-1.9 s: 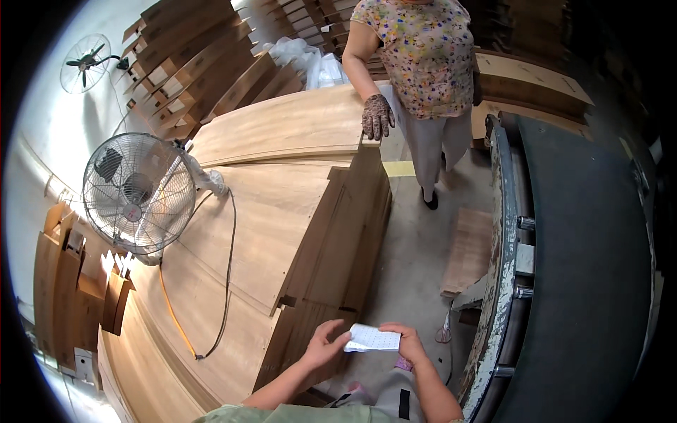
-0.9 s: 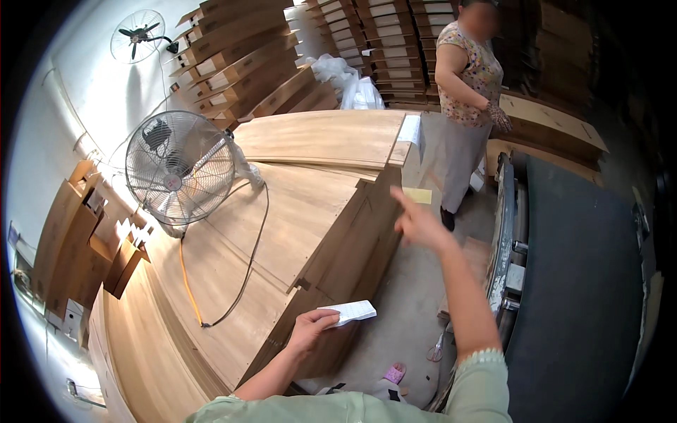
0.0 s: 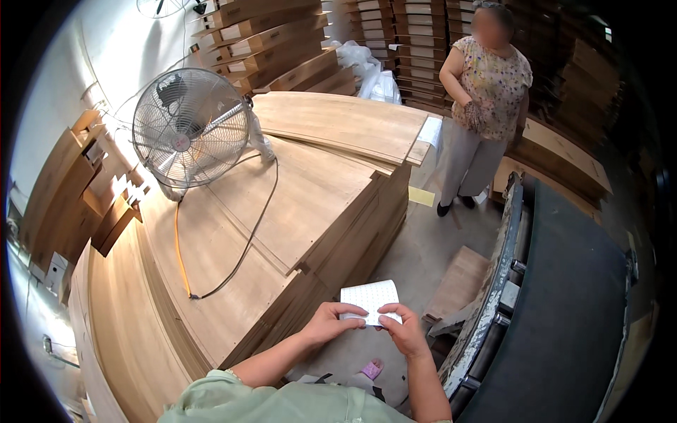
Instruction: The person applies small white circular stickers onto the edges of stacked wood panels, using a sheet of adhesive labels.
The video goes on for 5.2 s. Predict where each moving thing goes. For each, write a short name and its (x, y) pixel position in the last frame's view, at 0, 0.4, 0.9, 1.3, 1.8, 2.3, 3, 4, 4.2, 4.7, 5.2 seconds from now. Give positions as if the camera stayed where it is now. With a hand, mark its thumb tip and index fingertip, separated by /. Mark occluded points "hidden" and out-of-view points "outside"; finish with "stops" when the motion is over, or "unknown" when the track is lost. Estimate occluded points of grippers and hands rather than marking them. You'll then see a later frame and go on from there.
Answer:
white sheet of round stickers: (370, 301) (377, 302) (378, 304) (369, 336) (347, 341) (317, 338) (310, 364) (299, 379) stops
left hand: (362, 322)/(366, 315) (369, 308)/(373, 299) (374, 315)/(375, 303) (363, 313)/(363, 316) (332, 322)/(337, 322) (323, 352)/(327, 350) (284, 366)/(292, 362) (289, 382)/(294, 378) (289, 383)/(293, 379) (287, 383)/(292, 378) (293, 382)/(296, 377)
right hand: (382, 320)/(380, 311) (407, 295)/(392, 296) (387, 317)/(389, 305) (385, 315)/(383, 315) (376, 320)/(371, 325) (324, 350)/(321, 343) (290, 368)/(289, 364) (288, 322)/(291, 319) stops

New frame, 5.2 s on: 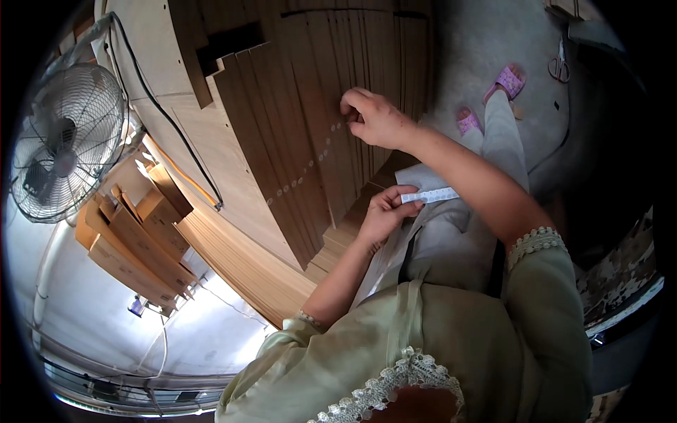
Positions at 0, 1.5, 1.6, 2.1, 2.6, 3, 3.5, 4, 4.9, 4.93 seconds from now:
white sheet of round stickers: (425, 190) (403, 177) (399, 175) (412, 175) (415, 174) (416, 175) (419, 175) (417, 154) (398, 166) (398, 164)
left hand: (416, 205)/(417, 192) (406, 182)/(411, 167) (402, 179)/(406, 165) (400, 187)/(401, 173) (401, 188)/(404, 174) (404, 188)/(407, 175) (405, 189)/(408, 175) (403, 171)/(401, 157) (407, 155)/(429, 165) (408, 155)/(428, 165)
right hand: (352, 122)/(348, 111) (422, 181)/(414, 173) (413, 171)/(409, 167) (353, 116)/(351, 110) (361, 114)/(359, 101) (365, 96)/(363, 82) (359, 98)/(356, 83) (446, 109)/(436, 129) (432, 175)/(424, 160) (432, 175)/(425, 160)

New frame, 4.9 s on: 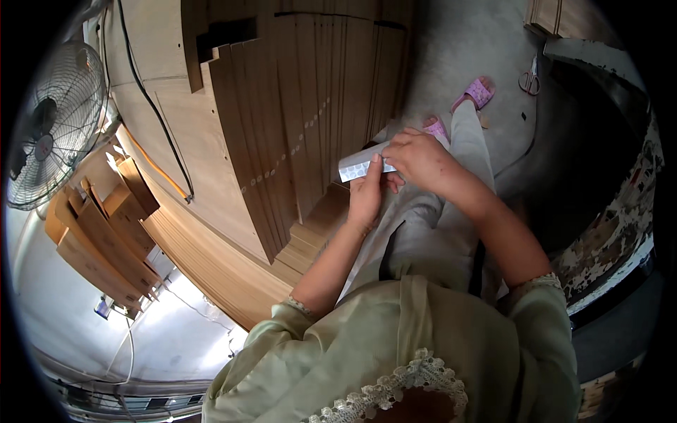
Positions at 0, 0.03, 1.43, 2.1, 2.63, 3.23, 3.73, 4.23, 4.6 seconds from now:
left hand: (374, 153)/(394, 164) (374, 154)/(393, 164) (356, 165)/(371, 176) (360, 163)/(378, 177) (360, 161)/(374, 172) (368, 149)/(382, 156) (366, 150)/(373, 158) (370, 156)/(375, 165) (371, 151)/(380, 162)
right hand: (396, 173)/(390, 159) (396, 173)/(391, 159) (347, 93)/(350, 84) (349, 88)/(351, 73) (348, 91)/(342, 77) (397, 150)/(394, 148) (375, 141)/(378, 138) (350, 91)/(349, 86) (381, 80)/(394, 81)

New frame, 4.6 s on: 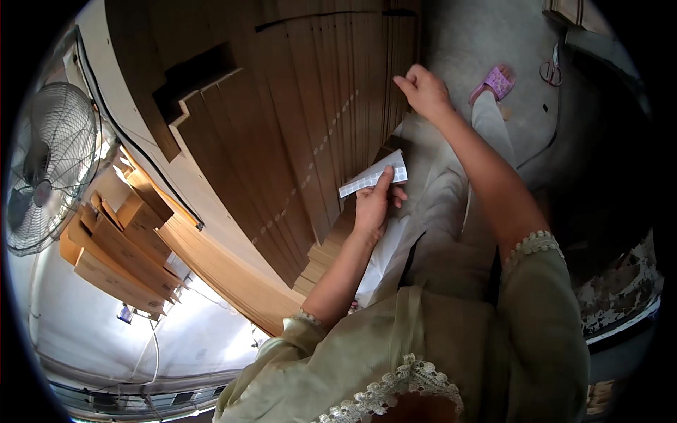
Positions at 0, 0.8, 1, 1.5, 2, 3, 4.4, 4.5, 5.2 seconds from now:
white sheet of round stickers: (377, 177) (416, 158) (418, 164) (427, 191) (423, 180) (417, 175) (428, 184) (428, 183) (422, 182)
left hand: (389, 167)/(398, 177) (415, 193)/(412, 167) (417, 196)/(411, 167) (404, 188)/(407, 179) (402, 179)/(407, 171) (398, 190)/(399, 173) (410, 202)/(412, 185) (412, 200)/(412, 184) (410, 196)/(405, 178)
right hand: (394, 81)/(408, 80) (441, 189)/(433, 161) (442, 195)/(437, 164) (452, 173)/(447, 171) (460, 156)/(459, 141) (384, 122)/(381, 120) (370, 84)/(367, 74) (369, 87)/(365, 76) (372, 82)/(367, 71)

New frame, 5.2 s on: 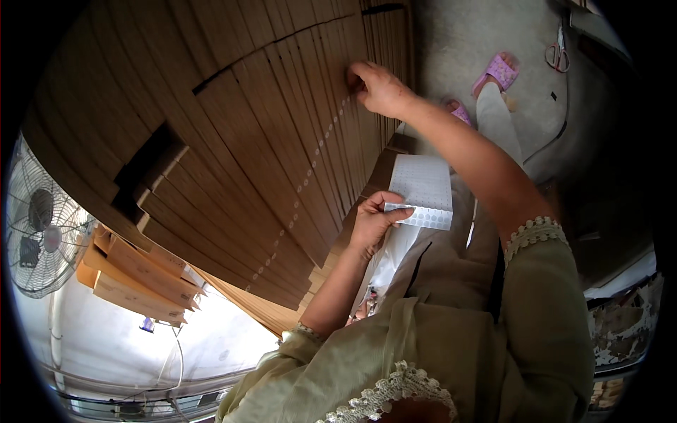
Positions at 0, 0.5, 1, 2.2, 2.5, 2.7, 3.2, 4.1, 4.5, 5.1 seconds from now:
white sheet of round stickers: (421, 197) (410, 175) (391, 159) (469, 62) (436, 32) (435, 37) (446, 35) (444, 40) (454, 37) (440, 46)
left hand: (409, 213)/(404, 193) (406, 191)/(406, 176) (404, 173)/(405, 157) (459, 80)/(457, 69) (451, 51)/(448, 40) (446, 51)/(441, 40) (449, 50)/(444, 36) (451, 57)/(448, 44) (453, 56)/(449, 39) (443, 48)/(437, 37)
right hand: (361, 91)/(353, 79) (399, 96)/(403, 92) (408, 167)/(392, 164) (380, 66)/(374, 65) (371, 85)/(367, 81) (367, 89)/(365, 85) (367, 71)/(369, 64) (372, 75)/(366, 76) (373, 62)/(373, 53) (395, 28)/(395, 22)

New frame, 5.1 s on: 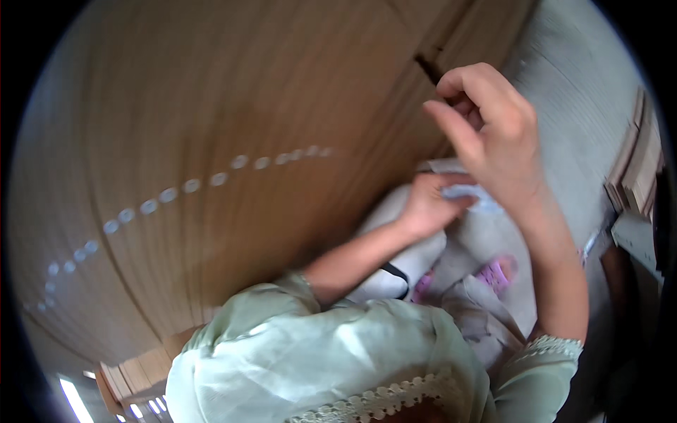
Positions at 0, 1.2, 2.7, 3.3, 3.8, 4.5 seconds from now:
white sheet of round stickers: (469, 192) (467, 181) (478, 191) (481, 189) (453, 196) (474, 178)
left hand: (471, 197)/(473, 178) (465, 190)/(467, 178) (472, 205)/(474, 192) (467, 205)/(471, 189) (462, 200)/(465, 188) (451, 199)/(451, 179)
right hand: (442, 116)/(453, 104) (494, 206)/(493, 198) (364, 151)/(371, 123) (375, 154)/(380, 132) (423, 89)/(433, 75) (372, 126)/(378, 107)

